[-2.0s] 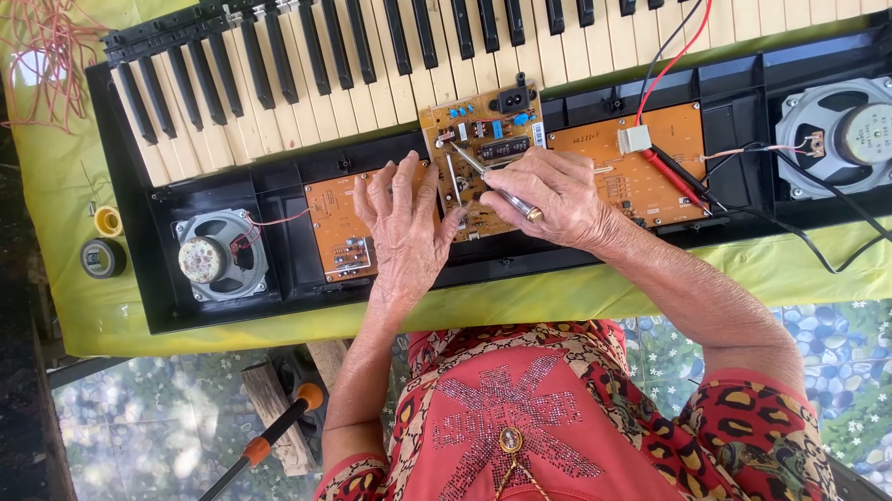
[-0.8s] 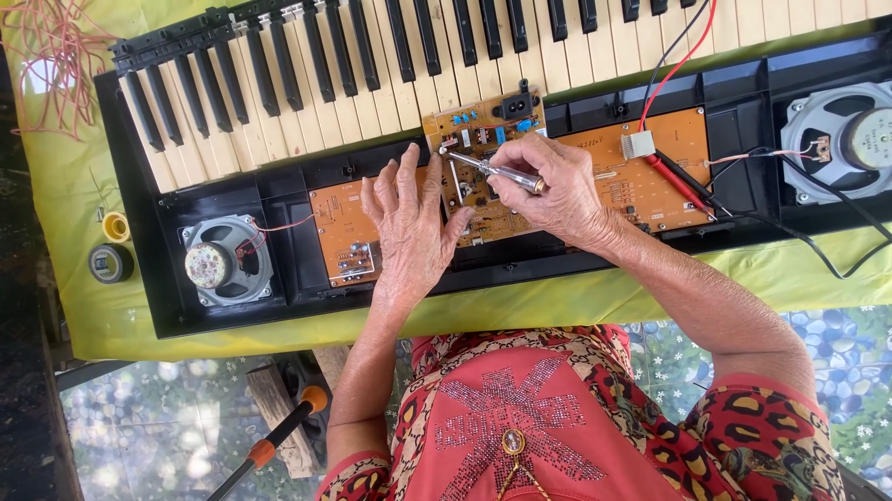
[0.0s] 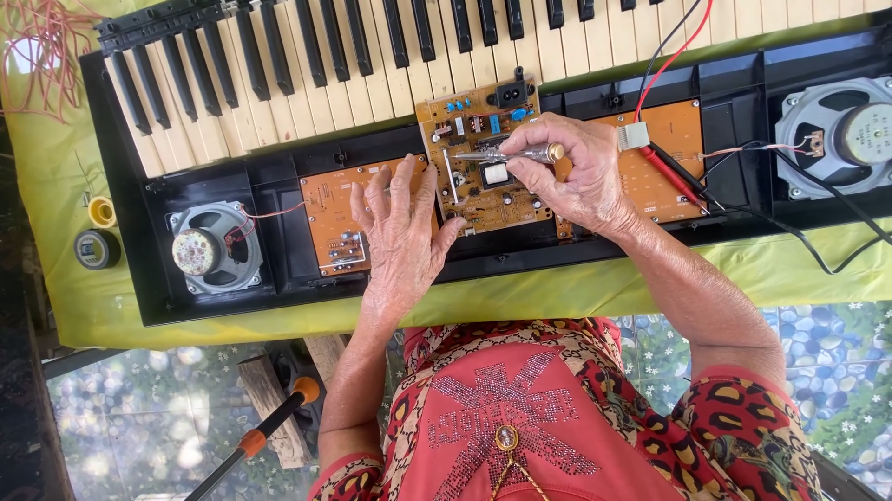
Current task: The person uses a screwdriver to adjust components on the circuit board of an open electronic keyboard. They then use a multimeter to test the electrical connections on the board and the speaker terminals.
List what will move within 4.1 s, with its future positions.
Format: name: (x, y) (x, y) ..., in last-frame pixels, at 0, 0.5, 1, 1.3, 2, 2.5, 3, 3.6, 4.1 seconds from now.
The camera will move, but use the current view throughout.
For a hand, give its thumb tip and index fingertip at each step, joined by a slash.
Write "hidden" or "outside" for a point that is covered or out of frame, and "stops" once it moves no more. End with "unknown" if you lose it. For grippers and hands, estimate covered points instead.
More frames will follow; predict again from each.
clear-handled tester screwdriver: (507, 154) (506, 163) (502, 164) (498, 178) (504, 185) (504, 204) stops
left hand: (464, 217)/(433, 170) (478, 228)/(451, 175) (478, 226)/(451, 177) (480, 228)/(451, 178) (479, 225)/(452, 177) stops
right hand: (506, 150)/(507, 148) (496, 165)/(498, 152) (495, 166)/(492, 156) (490, 188)/(482, 174) (477, 190)/(481, 183) (489, 200)/(493, 206) (493, 192)/(499, 204) stops

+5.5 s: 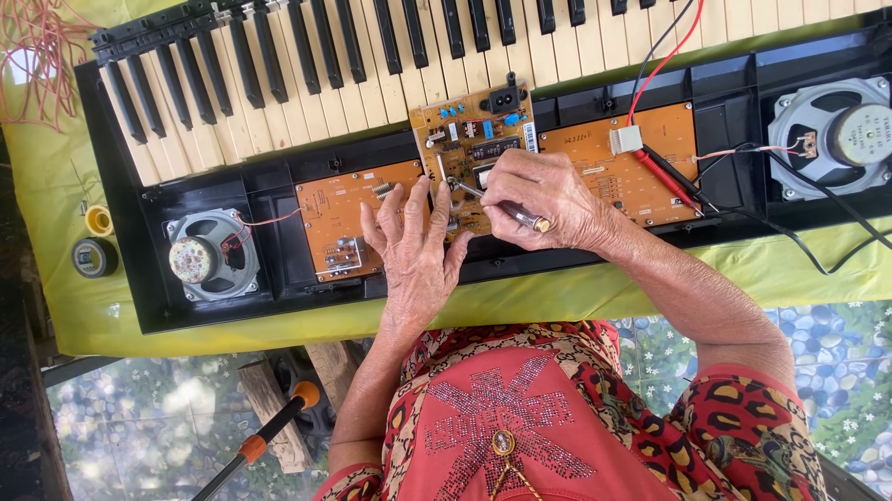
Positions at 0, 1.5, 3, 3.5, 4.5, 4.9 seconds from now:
clear-handled tester screwdriver: (503, 206) (499, 202) (593, 176) (596, 187) (560, 203) (589, 192)
left hand: (470, 228)/(446, 186) (470, 227)/(445, 187) (502, 243)/(474, 193) (507, 248)/(472, 190) (515, 255)/(474, 196) (451, 227)/(446, 199)
right hand: (494, 196)/(491, 209) (485, 196)/(485, 204) (581, 187)/(587, 166) (582, 190)/(597, 176) (541, 206)/(545, 197) (571, 194)/(577, 185)

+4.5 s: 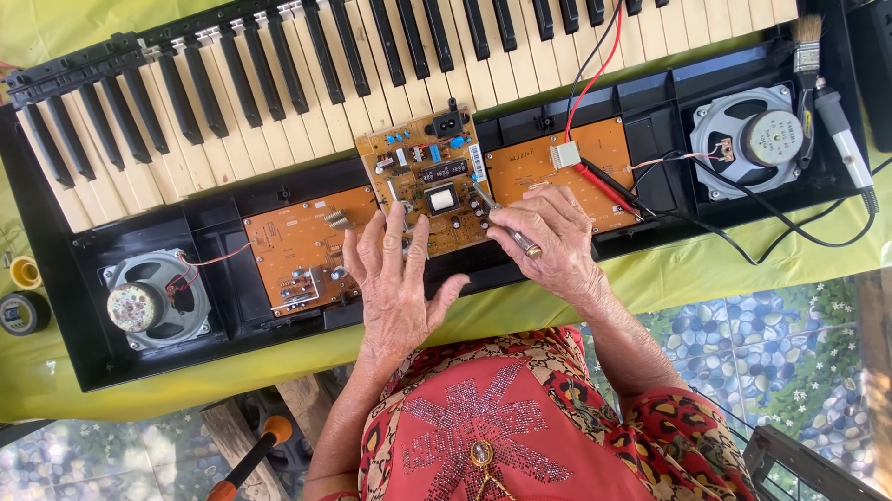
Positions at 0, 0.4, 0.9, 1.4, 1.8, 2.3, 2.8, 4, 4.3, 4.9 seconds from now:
clear-handled tester screwdriver: (507, 223) (533, 210) (528, 207) (529, 220) (541, 222) (584, 132) (469, 85) (498, 98) (495, 99) (490, 107)
left hand: (470, 275)/(425, 221) (405, 253)/(397, 226) (417, 223)/(390, 190) (410, 221)/(391, 189) (410, 223)/(390, 192) (364, 137)/(362, 116) (373, 100)/(377, 101) (366, 109)/(366, 130) (362, 107)/(362, 129) (359, 121)/(363, 132)
right hand: (489, 226)/(492, 218) (517, 213)/(521, 204) (512, 211)/(516, 202) (507, 210)/(519, 216) (540, 210)/(532, 218) (554, 66)/(528, 70) (435, 74)/(453, 68) (467, 106)/(447, 95) (474, 104)/(449, 94) (464, 115)/(441, 110)

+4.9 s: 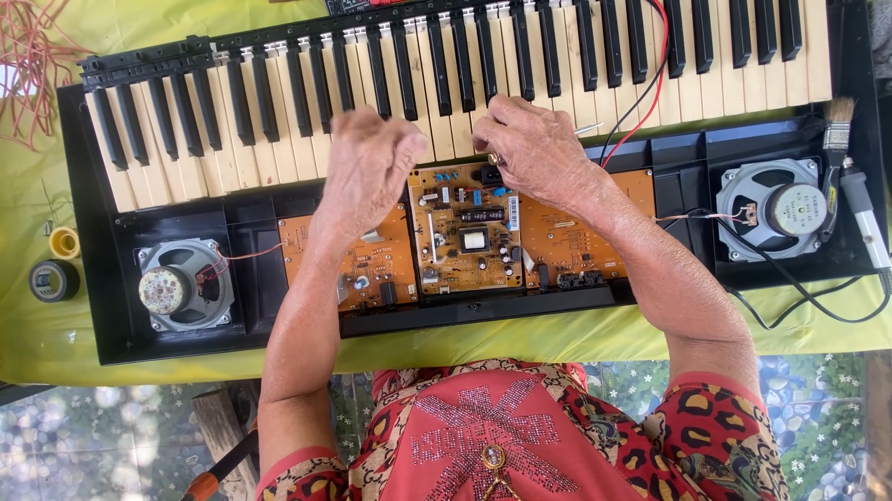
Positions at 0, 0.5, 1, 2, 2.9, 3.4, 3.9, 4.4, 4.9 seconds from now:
clear-handled tester screwdriver: (532, 147) (542, 142) (533, 164) (510, 171) (515, 153) (525, 133) (517, 128) (517, 124) (518, 118)
brown power supply circuit board with blue components: (466, 228) (465, 227) (469, 230) (461, 236) (449, 228) (451, 205) (451, 201) (455, 198) (449, 202)
left hand: (416, 150)/(413, 157) (418, 142)/(401, 147) (414, 203)/(413, 202) (435, 230)/(423, 239) (423, 215)/(421, 254) (417, 206)/(422, 231) (415, 206)/(421, 224) (414, 201)/(423, 223) (414, 190)/(425, 219)
right hand: (506, 151)/(485, 145) (505, 151)/(503, 136) (504, 173)/(499, 165) (488, 176)/(491, 168) (483, 182)/(489, 151) (481, 156)/(486, 131) (477, 142)/(481, 128) (477, 133)/(484, 127) (495, 117)/(493, 117)

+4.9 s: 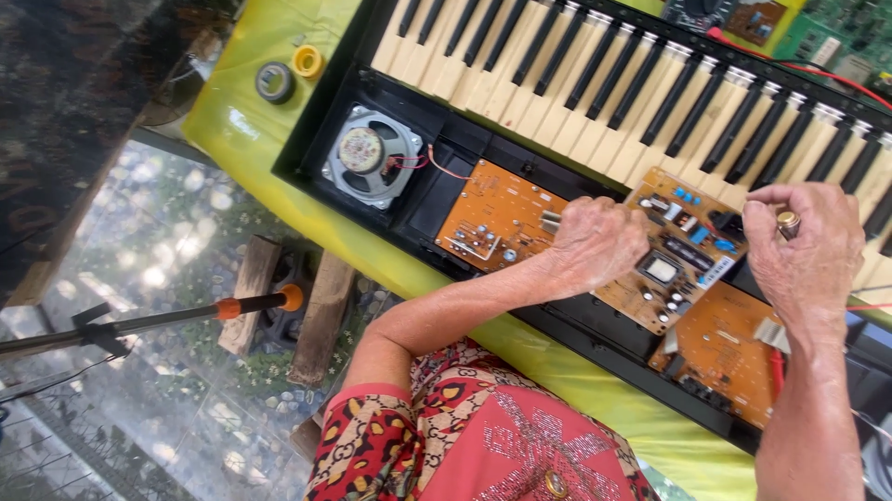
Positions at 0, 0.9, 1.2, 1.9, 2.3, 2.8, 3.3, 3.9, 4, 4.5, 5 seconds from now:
clear-handled tester screwdriver: (787, 224) (842, 242) (816, 242) (809, 256) (820, 254) (801, 248) (802, 251) (808, 256) (808, 256) (807, 264) (868, 257)
brown power supply circuit board with blue components: (669, 252) (688, 258) (689, 259) (679, 255) (678, 253) (670, 250) (669, 250) (668, 251) (668, 251) (682, 255) (682, 255)
left hand: (631, 217)/(620, 248) (636, 162)/(699, 150) (660, 197)/(672, 197) (641, 162)/(669, 172) (634, 165)/(659, 172) (624, 156)/(658, 165) (619, 159)/(657, 167) (622, 156)/(662, 164) (622, 157)/(661, 166) (656, 157)/(665, 178) (698, 208)/(689, 185)
right hand: (763, 209)/(759, 207) (857, 195)/(844, 187) (778, 219)/(785, 217) (727, 232)/(750, 223) (735, 224)/(757, 225) (718, 221)/(754, 207) (713, 221)/(753, 208) (729, 220)/(756, 210) (728, 219)/(755, 210) (814, 217)/(797, 226) (856, 272)/(844, 236)

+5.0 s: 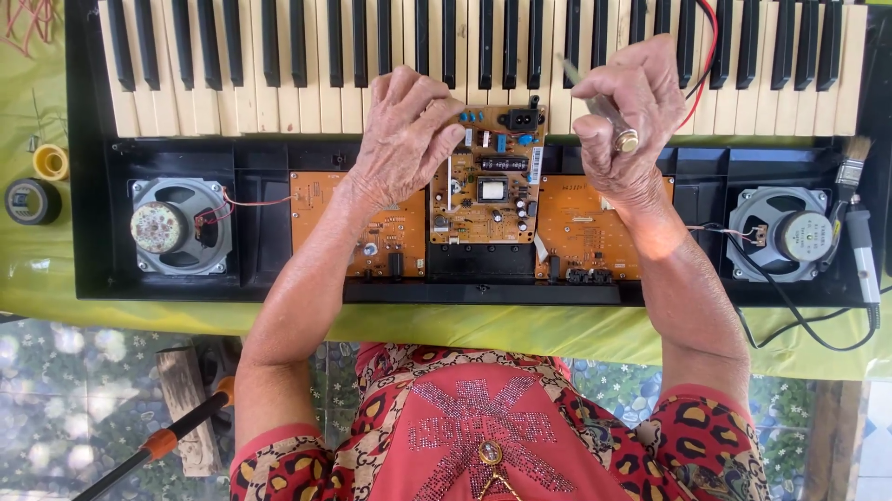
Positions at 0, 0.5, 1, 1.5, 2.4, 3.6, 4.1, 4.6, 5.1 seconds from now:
clear-handled tester screwdriver: (599, 106) (565, 87) (537, 114) (537, 108) (532, 115) (522, 114) stops
left hand: (465, 129)/(457, 110) (493, 169)/(479, 106) (495, 208)/(480, 97) (484, 198)/(468, 98) (457, 218)/(461, 97) (459, 193)/(453, 107) stops
right hand: (588, 125)/(583, 94) (541, 93)/(563, 76) (512, 126)/(523, 101) (515, 113)/(523, 94) (500, 126)/(517, 104) stops

